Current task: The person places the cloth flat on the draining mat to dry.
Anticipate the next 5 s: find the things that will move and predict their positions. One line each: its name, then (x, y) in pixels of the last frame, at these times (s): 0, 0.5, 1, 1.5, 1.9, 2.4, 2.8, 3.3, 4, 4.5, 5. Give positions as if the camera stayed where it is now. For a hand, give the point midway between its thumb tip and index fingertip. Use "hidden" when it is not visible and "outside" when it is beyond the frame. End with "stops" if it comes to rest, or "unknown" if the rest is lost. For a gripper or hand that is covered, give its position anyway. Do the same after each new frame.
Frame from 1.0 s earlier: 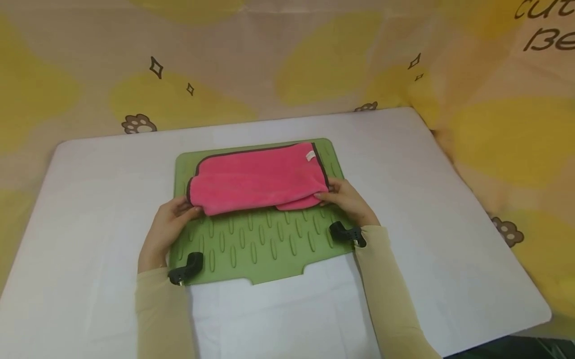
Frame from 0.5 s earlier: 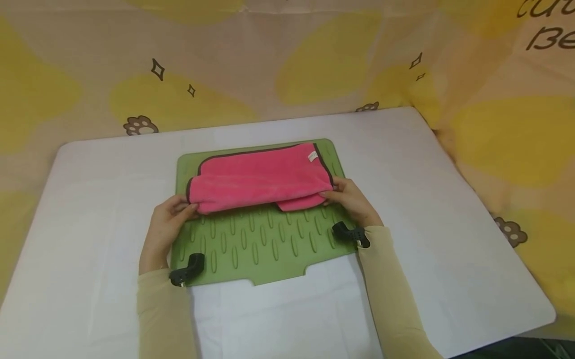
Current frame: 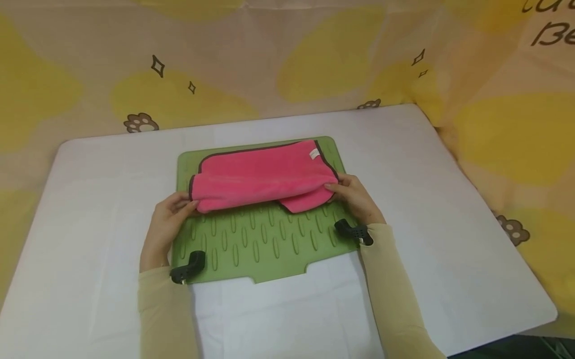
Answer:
left hand: (195, 203) (194, 205) (199, 211) (196, 212) (193, 210) (203, 217) (203, 218) (200, 216) (199, 218) (203, 222) (203, 227)
right hand: (318, 182) (314, 190) (314, 194) (318, 193) (319, 188) (317, 188) (319, 189) (320, 189) (322, 186) (325, 198) (327, 212)

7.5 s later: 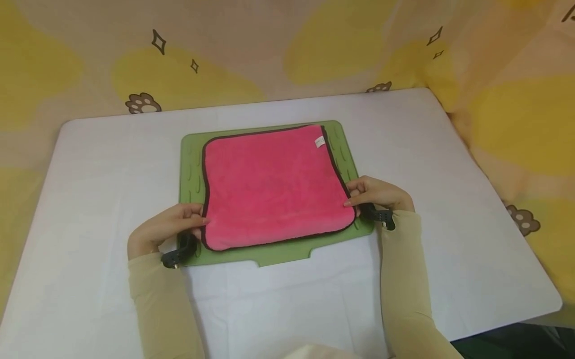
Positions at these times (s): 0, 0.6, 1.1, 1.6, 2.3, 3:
left hand: (202, 225) (201, 174) (199, 160) (199, 155) (201, 213) (204, 234)
right hand: (345, 206) (332, 146) (319, 132) (321, 129) (332, 176) (341, 213)

